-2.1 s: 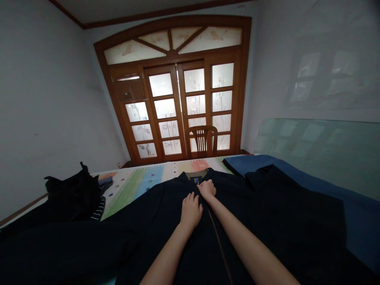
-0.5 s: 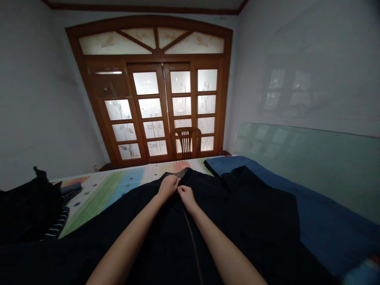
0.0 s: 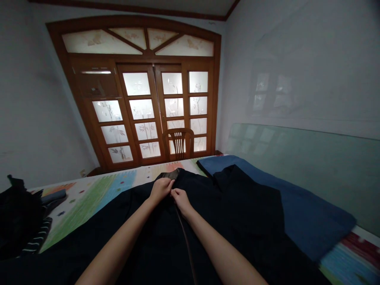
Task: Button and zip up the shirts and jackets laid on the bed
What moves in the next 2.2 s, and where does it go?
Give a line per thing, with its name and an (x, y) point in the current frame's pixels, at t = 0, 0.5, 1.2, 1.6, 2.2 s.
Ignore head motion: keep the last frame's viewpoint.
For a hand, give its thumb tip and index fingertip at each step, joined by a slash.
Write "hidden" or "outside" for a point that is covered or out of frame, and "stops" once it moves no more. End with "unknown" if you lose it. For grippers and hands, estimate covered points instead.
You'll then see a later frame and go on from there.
dark navy zip jacket: (177, 226) (176, 227) (179, 231) (184, 231) (184, 243)
left hand: (174, 181)/(170, 189) (175, 183)/(165, 187) (175, 173)/(164, 176) (167, 164)/(161, 170) (167, 198)/(179, 190)
right hand: (170, 190)/(171, 197) (168, 190)/(170, 198) (173, 203)/(175, 210) (188, 252)/(191, 265) (200, 282)/outside

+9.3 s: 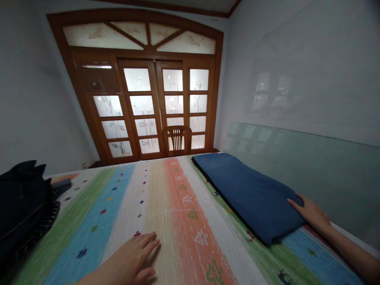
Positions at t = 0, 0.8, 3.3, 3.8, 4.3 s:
blue, grey and black hooded jacket: (249, 192) (249, 192) (183, 255) (170, 248) (157, 242)
left hand: (155, 271)/(162, 244) (134, 256)/(139, 231) (107, 245)/(111, 218) unknown

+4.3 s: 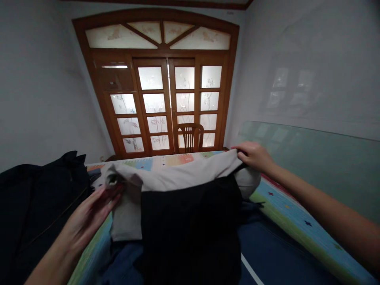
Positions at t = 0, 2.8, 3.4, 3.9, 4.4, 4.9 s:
blue, grey and black hooded jacket: (190, 222) (188, 226) (192, 219) (186, 216) (186, 214) (188, 219)
left hand: (103, 193)/(109, 180) (59, 228)/(70, 221) (169, 193)/(169, 190) (170, 197)/(171, 191) (173, 205)/(175, 197) (178, 192)/(182, 189)
right hand: (240, 153)/(231, 151) (224, 184)/(216, 184) (265, 178)/(258, 171) (175, 190)/(175, 189) unknown

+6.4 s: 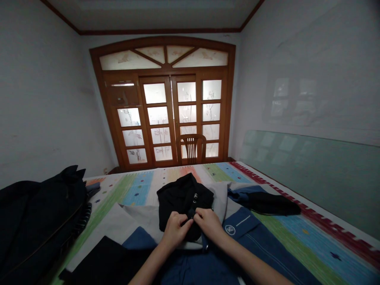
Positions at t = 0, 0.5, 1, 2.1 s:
left hand: (192, 221)/(184, 232) (185, 211)/(182, 221) (174, 201)/(174, 203) (191, 213)/(193, 234)
right hand: (199, 212)/(199, 220) (197, 210)/(203, 221) (200, 222)/(203, 227) (189, 219)/(191, 228)

